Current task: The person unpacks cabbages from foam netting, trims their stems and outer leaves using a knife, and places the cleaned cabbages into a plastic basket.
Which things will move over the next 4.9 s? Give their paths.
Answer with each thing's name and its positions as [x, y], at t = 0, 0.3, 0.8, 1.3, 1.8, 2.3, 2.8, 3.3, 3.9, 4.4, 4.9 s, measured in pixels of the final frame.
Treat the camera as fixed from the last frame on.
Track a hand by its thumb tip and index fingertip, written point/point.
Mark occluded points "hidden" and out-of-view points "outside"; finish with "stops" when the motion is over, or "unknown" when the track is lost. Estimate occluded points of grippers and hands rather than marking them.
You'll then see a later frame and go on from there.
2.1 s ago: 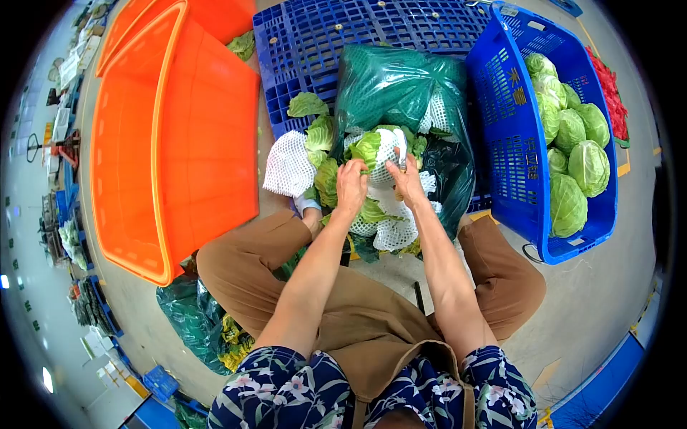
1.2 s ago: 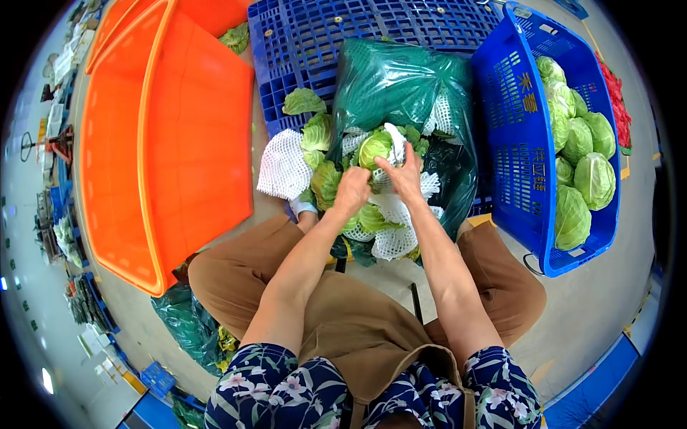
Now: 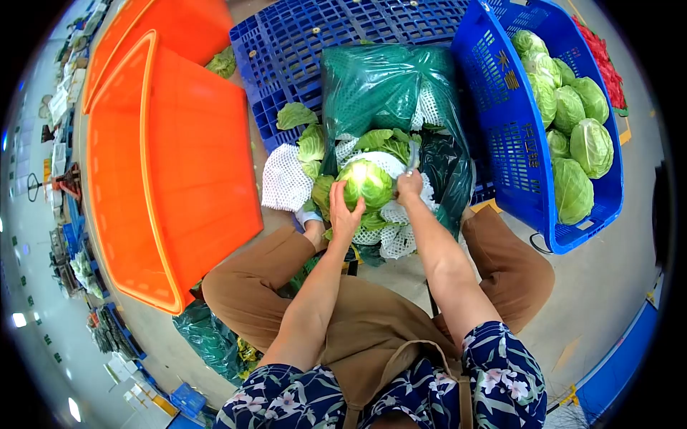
green cabbage: [366, 183] [364, 183] [345, 194] [354, 175] [360, 174] [359, 177] [360, 175] [365, 177] [349, 204] [346, 210] [362, 229]
curved knife with wooden handle: [412, 162] [399, 178] [420, 168] [366, 172] [371, 165] [371, 171] [382, 170] [374, 174] [362, 180] [357, 167] [342, 180]
white foam net: [395, 175] [395, 185] [384, 207] [398, 194] stops
left hand: [362, 198]/[345, 182] [372, 194]/[342, 173] [348, 212]/[323, 175] [366, 195]/[335, 157] [370, 191]/[341, 152] [366, 194]/[340, 157] [369, 192]/[346, 154] [372, 195]/[350, 157] [361, 224]/[334, 194] [346, 212]/[319, 208] [333, 228]/[343, 214]
right hand: [401, 174]/[406, 168] [391, 193]/[394, 189] [413, 181]/[425, 176] [380, 190]/[381, 182] [385, 181]/[386, 177] [389, 187]/[390, 182] [392, 181]/[394, 177] [397, 178]/[398, 177] [370, 197]/[369, 187] [353, 185]/[354, 182] [350, 207]/[355, 198]

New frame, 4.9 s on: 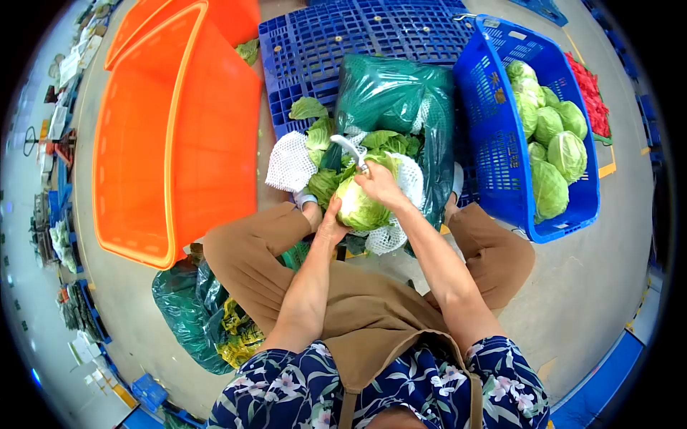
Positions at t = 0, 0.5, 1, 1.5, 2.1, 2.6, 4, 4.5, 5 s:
green cabbage: [363, 203] [358, 196] [350, 194] [349, 198] [342, 201] [377, 181] [439, 153] [403, 185] [419, 157]
curved knife with wooden handle: [353, 153] [387, 157] [409, 202] [392, 174] [406, 177] [427, 165] hidden hidden hidden
outer cabbage leaf: hidden hidden hidden hidden hidden hidden [412, 188] [409, 86] [393, 187]
left hand: [336, 200]/[344, 193] [340, 194]/[357, 182] [331, 196]/[348, 181] [340, 193]/[355, 179] [342, 193]/[359, 177] [350, 153]/[375, 159] [400, 179]/[407, 163] [380, 75]/[394, 73] [381, 160]/[373, 157]
right hand: [357, 176]/[361, 172] [392, 175]/[397, 155] [385, 204]/[395, 199] [388, 190]/[399, 193] [404, 186]/[408, 183] [408, 168]/[403, 169] [480, 177]/[449, 149] [447, 185]/[412, 169] [476, 190]/[443, 162]

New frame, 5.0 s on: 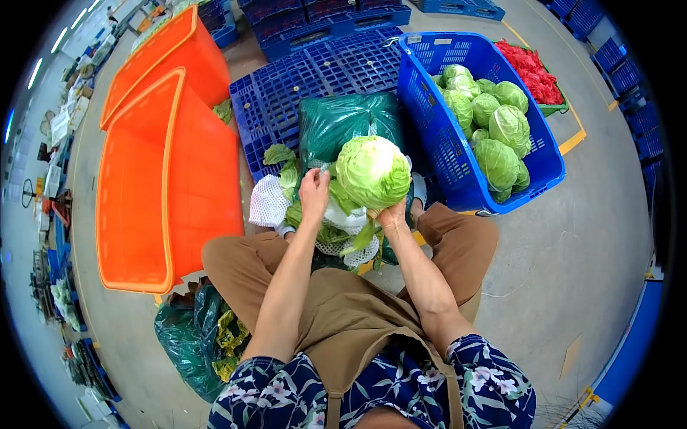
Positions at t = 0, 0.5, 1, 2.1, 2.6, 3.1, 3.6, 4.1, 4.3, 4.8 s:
green cabbage: [372, 172] [385, 159] [394, 158] [502, 104] [433, 63] stops
green cabbage: hidden hidden hidden hidden hidden hidden [345, 144] [339, 191] [337, 193] [323, 212]
curved knife with wooden handle: hidden [427, 169] [378, 212] [473, 131] [390, 123] [363, 105] hidden hidden hidden [391, 154]
white foam net: hidden hidden hidden hidden hidden hidden [335, 113] [331, 177] [329, 178] [341, 160]
left hand: [327, 172]/[323, 173] [389, 182]/[384, 172] [337, 183]/[336, 177] [346, 184]/[346, 179] [362, 161]/[363, 164] [347, 155]/[345, 149] [319, 149]/[333, 148] [318, 195]/[321, 196] [313, 188]/[316, 193] [314, 206]/[300, 199]
right hand: [412, 175]/[381, 162] [425, 174]/[398, 156] [423, 170]/[392, 154] [496, 126]/[478, 102] [379, 128]/[375, 126] [358, 117]/[357, 116] [334, 153]/[339, 135] [344, 187]/[347, 184] [346, 187]/[343, 185] [376, 162]/[376, 160]

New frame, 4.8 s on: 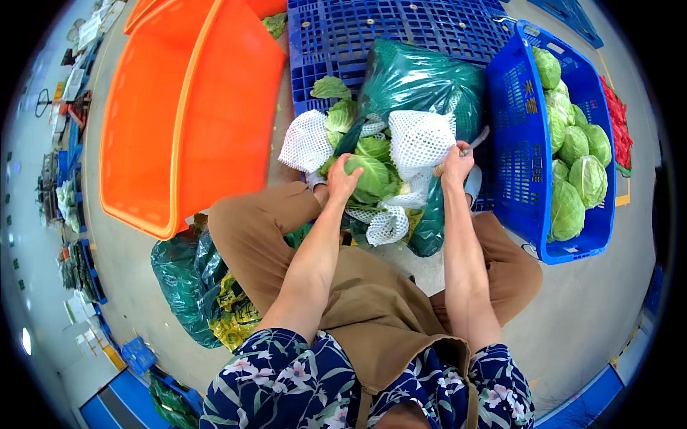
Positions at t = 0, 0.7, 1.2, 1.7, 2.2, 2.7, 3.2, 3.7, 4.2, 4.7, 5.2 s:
green cabbage: [370, 179] [385, 178] [387, 180] [388, 185] [392, 186] [382, 175] [397, 156] [392, 147] [425, 146] [441, 171] [441, 180]
curved knife with wooden handle: [470, 147] [436, 160] [413, 169] [407, 177] [415, 97] [428, 167] [430, 142] [426, 135] [452, 206] hidden hidden
outer cabbage leaf: hidden hidden hidden hidden [394, 139] [418, 141] stops
outer cabbage leaves: hidden hidden hidden hidden hidden hidden hidden hidden hidden [380, 158] [372, 181]
left hand: [362, 170]/[347, 155] [397, 191]/[371, 157] [391, 196]/[371, 156] [381, 207]/[375, 164] [390, 203]/[374, 162] [358, 171]/[354, 167] [402, 176]/[373, 143] [389, 137]/[376, 121] [433, 176]/[420, 123] [426, 177]/[430, 153] [383, 182]/[388, 177]
right hand: [451, 149]/[452, 146] [404, 172]/[408, 168] [403, 181]/[408, 176] [403, 189]/[410, 183] [413, 115]/[421, 114] [416, 166]/[414, 169] [421, 146]/[423, 147] [414, 126]/[416, 142] [477, 183]/[449, 168] [493, 242]/[468, 195] [475, 249]/[448, 207]

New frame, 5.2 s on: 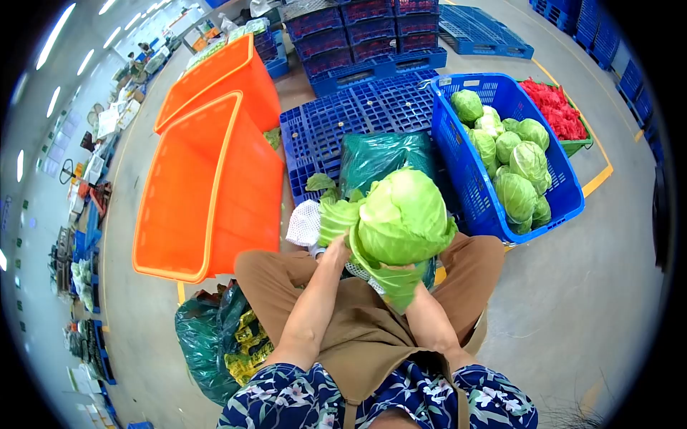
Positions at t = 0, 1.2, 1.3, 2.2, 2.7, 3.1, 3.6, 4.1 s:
green cabbage: [404, 217] [399, 211] [396, 213] [386, 216] [474, 166] [510, 131] [497, 97] [497, 97]
curved knife with wooden handle: hidden [401, 254] [401, 254] [431, 214] [451, 201] [484, 152] [374, 188] [384, 173]
outer cabbage leaves: [360, 241] [356, 256] [352, 255] [358, 241] [371, 252] stops
left hand: [351, 215]/[355, 214] [345, 226]/[365, 203] [342, 228]/[362, 203] [384, 176]/[384, 172] [371, 219]/[376, 214] [363, 209]/[364, 206] [345, 170]/[349, 172] [341, 180]/[342, 187]
right hand: [418, 228]/[396, 215] [430, 220]/[405, 205] [426, 221]/[402, 208] [435, 219]/[412, 204] [491, 180]/[464, 158] [487, 134]/[483, 126] [367, 194]/[364, 191] [374, 172]/[374, 169]

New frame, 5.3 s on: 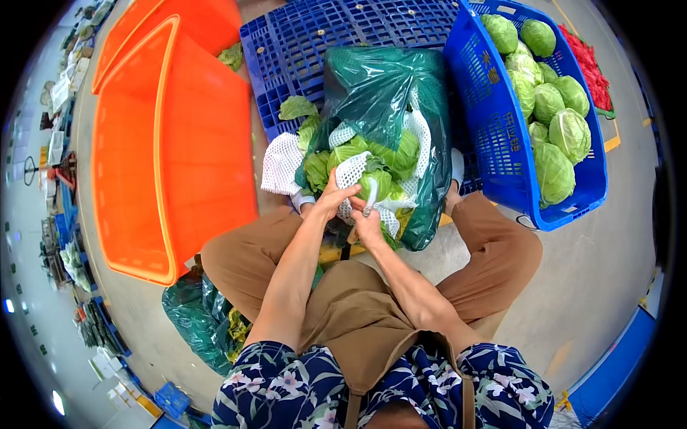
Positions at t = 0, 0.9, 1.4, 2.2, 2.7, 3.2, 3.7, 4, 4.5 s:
green cabbage: [365, 182] [373, 163] [375, 161] [356, 182] [354, 179] [347, 198] [352, 197] stops
curved knife with wooden handle: [368, 204] hidden hidden hidden hidden hidden [368, 153] [339, 158] [342, 157]
outer cabbage leaf: hidden hidden hidden [368, 145] [361, 139] [361, 144] [351, 142] [344, 134] [344, 134]
left hand: [355, 180]/[347, 168] [344, 186]/[342, 167] [345, 182]/[338, 165] [364, 203]/[339, 173] [358, 191]/[333, 170] [353, 203]/[333, 187] [335, 220]/[326, 194] [323, 188]/[320, 182] [343, 197]/[329, 198]
right hand: [353, 209]/[350, 199] [379, 153]/[389, 144] [395, 149]/[396, 151] [361, 158]/[368, 147] [361, 163]/[365, 144] [361, 169]/[365, 149] [361, 163]/[369, 156] [333, 184]/[334, 161] [341, 172]/[348, 168]

